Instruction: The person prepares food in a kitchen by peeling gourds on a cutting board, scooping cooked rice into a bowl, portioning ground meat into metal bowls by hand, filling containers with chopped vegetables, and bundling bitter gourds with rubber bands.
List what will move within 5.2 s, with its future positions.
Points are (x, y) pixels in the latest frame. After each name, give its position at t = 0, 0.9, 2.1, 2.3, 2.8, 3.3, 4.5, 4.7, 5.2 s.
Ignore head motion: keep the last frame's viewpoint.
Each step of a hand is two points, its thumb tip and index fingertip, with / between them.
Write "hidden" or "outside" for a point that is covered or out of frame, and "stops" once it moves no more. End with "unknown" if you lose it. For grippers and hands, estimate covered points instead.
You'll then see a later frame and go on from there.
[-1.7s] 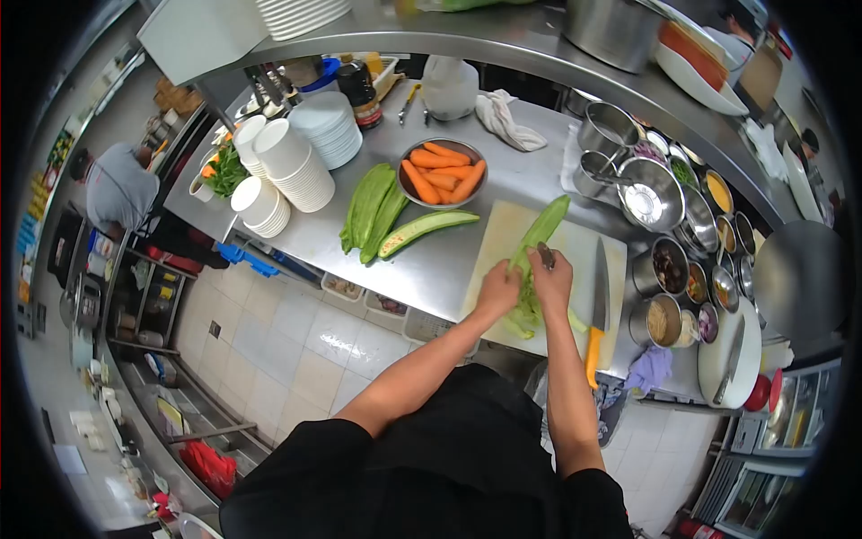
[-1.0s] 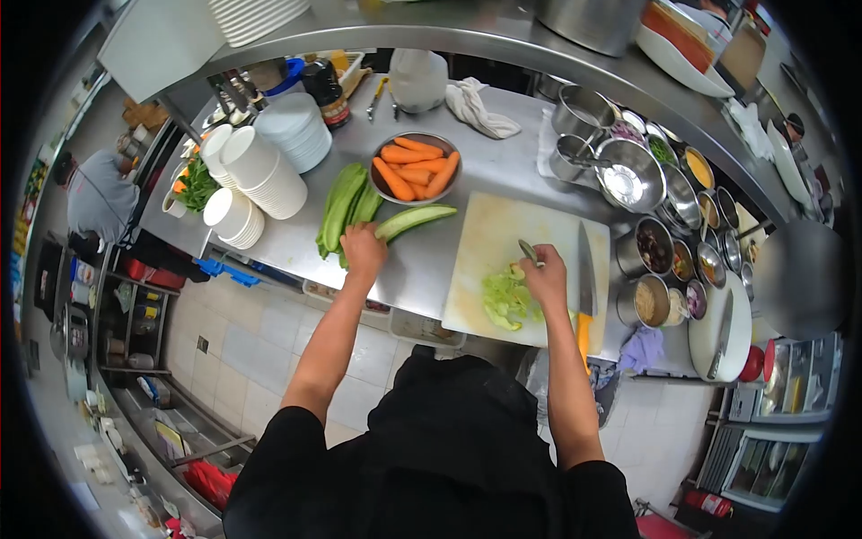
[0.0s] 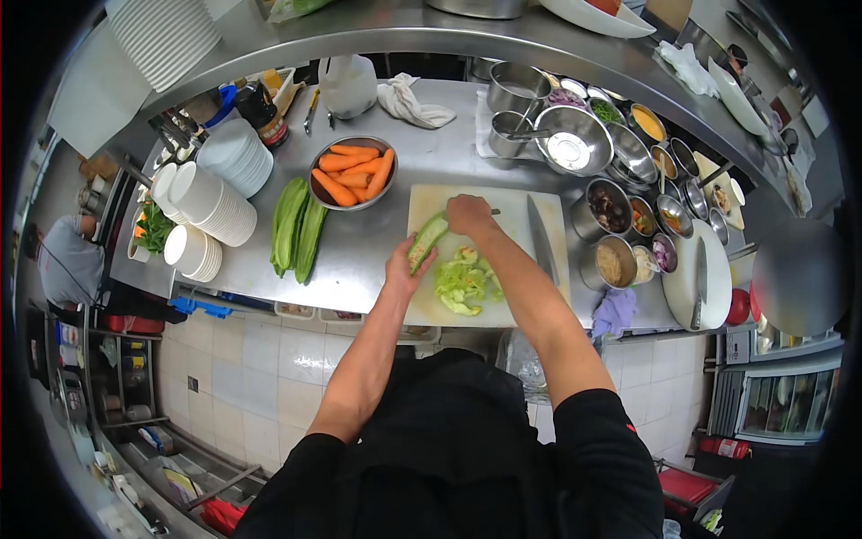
halved green gourd: (436, 229) (466, 227) (457, 223) (460, 222) (471, 226) (471, 226) (467, 227) stops
left hand: (408, 237)/(418, 234) (427, 233)/(436, 233) (429, 234)/(439, 228) stops
right hand: (454, 221)/(456, 218) (430, 268)/(429, 258) (462, 233)/(462, 227) (433, 264)/(436, 259) (450, 255)/(450, 253) (445, 259)/(448, 257) (446, 254)/(447, 254) (466, 227)/(468, 226) (453, 238)/(456, 239)

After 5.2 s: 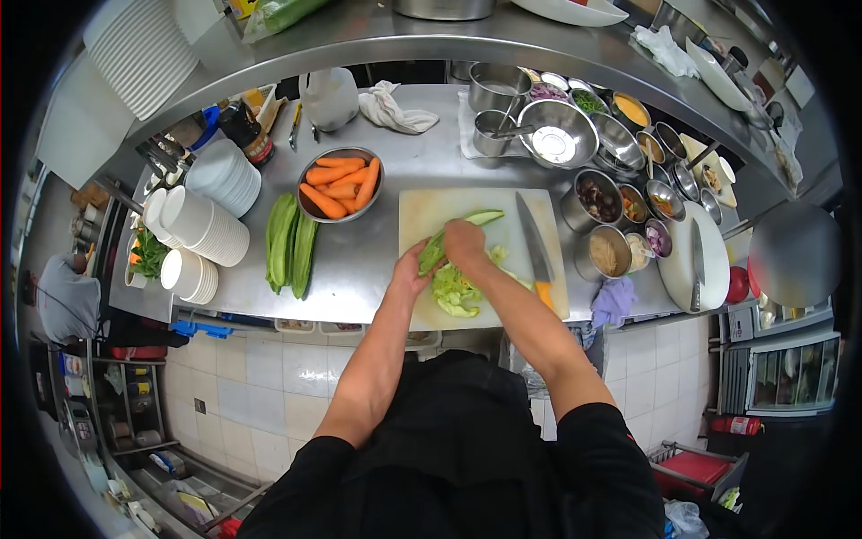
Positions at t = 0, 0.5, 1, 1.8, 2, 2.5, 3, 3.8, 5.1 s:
halved green gourd: (451, 232) (450, 238) (451, 233) (456, 232) (461, 230) (455, 226) (485, 196) (459, 227) (455, 224)
left hand: (423, 238)/(433, 236) (424, 242)/(436, 237) (409, 237)/(427, 236) (390, 238)/(431, 234) (389, 238)/(433, 233) (409, 224)/(432, 224) (466, 169)/(462, 134) (421, 237)/(430, 237) (425, 241)/(433, 237)
right hand: (444, 241)/(448, 242) (452, 235)/(453, 230) (440, 246)/(442, 240) (434, 270)/(436, 268) (430, 265)/(432, 261) (462, 275)/(467, 268) (485, 195)/(494, 196) (438, 258)/(440, 252) (429, 263)/(432, 259)

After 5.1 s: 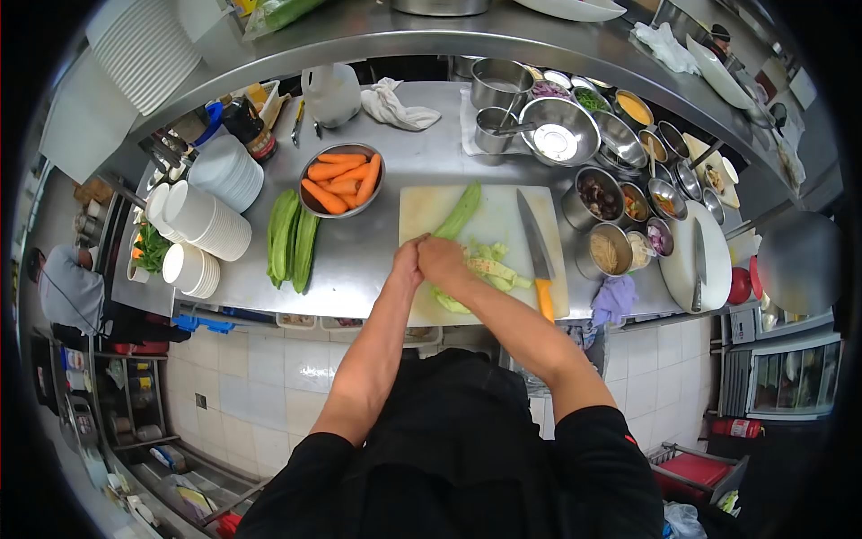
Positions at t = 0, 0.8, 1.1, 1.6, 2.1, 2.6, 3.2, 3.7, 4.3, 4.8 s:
metal spoon: hidden hidden hidden hidden (424, 246) (425, 246) hidden hidden hidden (496, 204)
left hand: (425, 237)/(433, 233) (419, 238)/(428, 233) (422, 236)/(430, 232) (426, 238)/(432, 235) (426, 235)/(434, 230) (423, 237)/(429, 232) (424, 235)/(434, 232) (405, 226)/(431, 231) (406, 219)/(436, 229) (418, 182)/(416, 178)
right hand: (428, 259)/(432, 255) (439, 243)/(445, 239) (444, 242)/(446, 240) (439, 236)/(442, 233) (435, 244)/(438, 243) (435, 248)/(438, 249) (462, 218)/(462, 219) (439, 258)/(434, 260) (460, 260)/(463, 257) (485, 217)/(496, 205)

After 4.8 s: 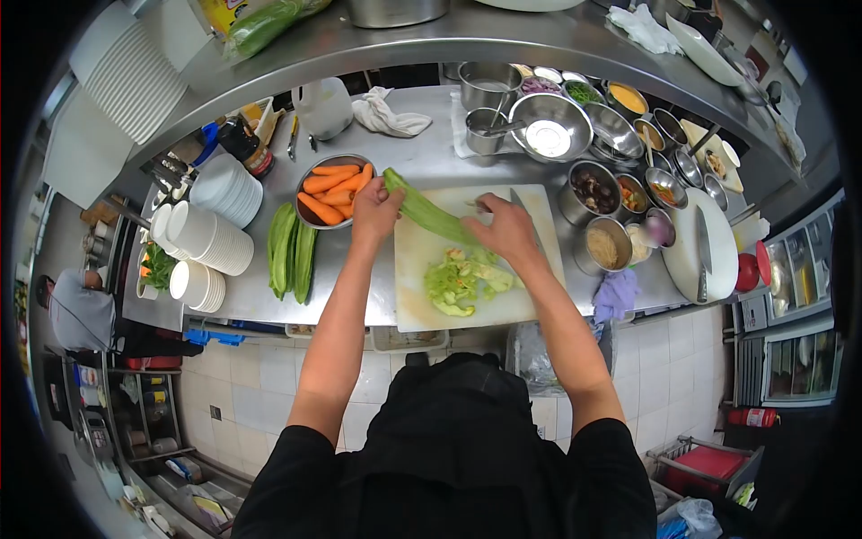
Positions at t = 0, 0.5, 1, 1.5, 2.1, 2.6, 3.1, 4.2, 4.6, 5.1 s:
halved green gourd: (431, 216) (443, 218) (451, 223) (426, 233) (396, 237) (323, 250) (283, 233) (281, 248) stops
metal spoon: (482, 206) (456, 223) (463, 226) (441, 245) (442, 252) (488, 254) (439, 242) (464, 267) (476, 264) (619, 332)
left hand: (403, 189)/(402, 186) (446, 272)/(450, 268) (422, 226)/(431, 221) (418, 234)/(432, 232) (402, 231)/(404, 232) (316, 247)/(314, 245) (278, 245)/(269, 237) (446, 231)/(436, 217) (482, 262)/(480, 253) (556, 286)/(559, 263)
right hand: (471, 220)/(482, 207) (449, 228)/(456, 228) (457, 228)/(465, 232) (428, 251)/(438, 248) (440, 255)/(437, 246) (491, 262)/(499, 247) (444, 252)/(439, 235) (473, 282)/(479, 270) (495, 282)/(500, 269) (623, 349)/(626, 341)

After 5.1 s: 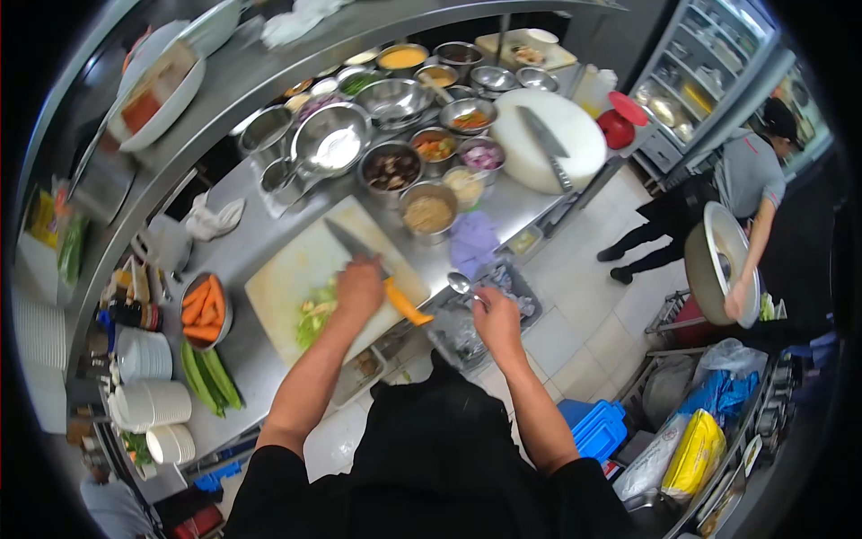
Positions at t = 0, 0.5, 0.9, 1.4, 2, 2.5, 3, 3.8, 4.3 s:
metal spoon: (466, 288) (559, 345) (617, 357) (709, 391) (778, 446) hidden hidden hidden hidden
orange-handled knife: (380, 274) (380, 274) (380, 274) (380, 274) (380, 274) (380, 274) (380, 274) (380, 274) (360, 311)
purple cloth: (473, 243) (502, 261) (612, 325) (693, 361) (616, 291) (610, 287) (581, 328) (414, 248) (414, 248)
pile of gourd pulp and seeds: (318, 314) (318, 314) (318, 314) (318, 314) (318, 314) (318, 314) (318, 314) (318, 314) (331, 300)
left hand: (382, 286)/(375, 263) (499, 266)/(502, 255) (618, 330)/(626, 318) (705, 372)/(709, 363) (635, 304)/(637, 296) (636, 293)/(637, 294) (610, 334)/(602, 321) (390, 287)/(361, 287) (337, 295)/(313, 291)
right hand: (481, 301)/(480, 292) (558, 362)/(560, 356) (612, 360)/(612, 354) (705, 400)/(705, 397) (778, 451)/(777, 452) (785, 442)/(785, 449) (804, 334)/(807, 336) (469, 313)/(470, 302) (381, 343)/(372, 322)

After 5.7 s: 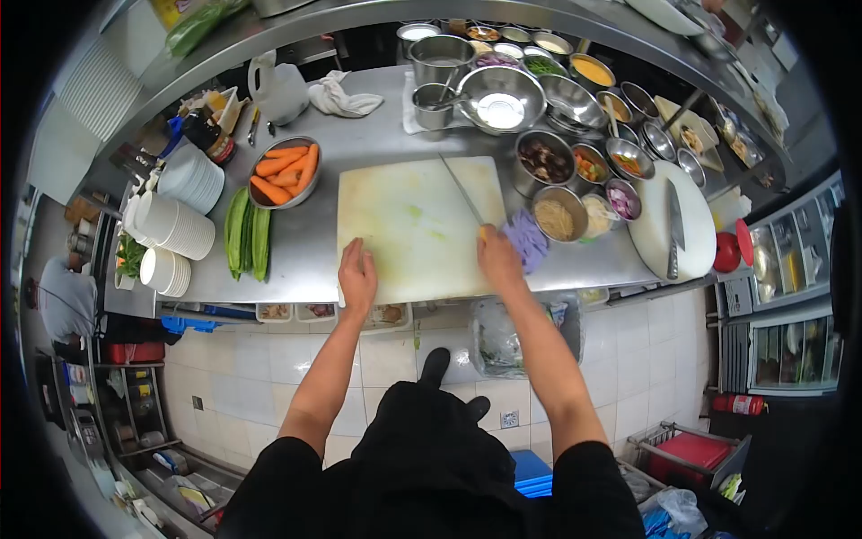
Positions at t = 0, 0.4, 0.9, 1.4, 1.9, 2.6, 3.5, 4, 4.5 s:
orange-handled knife: (471, 206) (456, 265) (445, 287) (432, 292) (436, 308) (576, 433) (513, 282) (478, 217) hidden
left hand: (367, 252)/(360, 240) (380, 230)/(366, 207) (385, 244)/(369, 224) (411, 241)/(397, 224) (417, 246)/(411, 228) (554, 324)/(556, 314) (459, 271)/(463, 272) (522, 353)/(519, 350) (510, 382)/(513, 370)
right hand: (481, 238)/(487, 230) (472, 281)/(478, 274) (453, 312)/(457, 322) (441, 311)/(445, 323) (445, 321)/(450, 331) (572, 468)/(574, 471) (526, 341)/(526, 340) (510, 295)/(517, 275) (589, 517)/(602, 513)

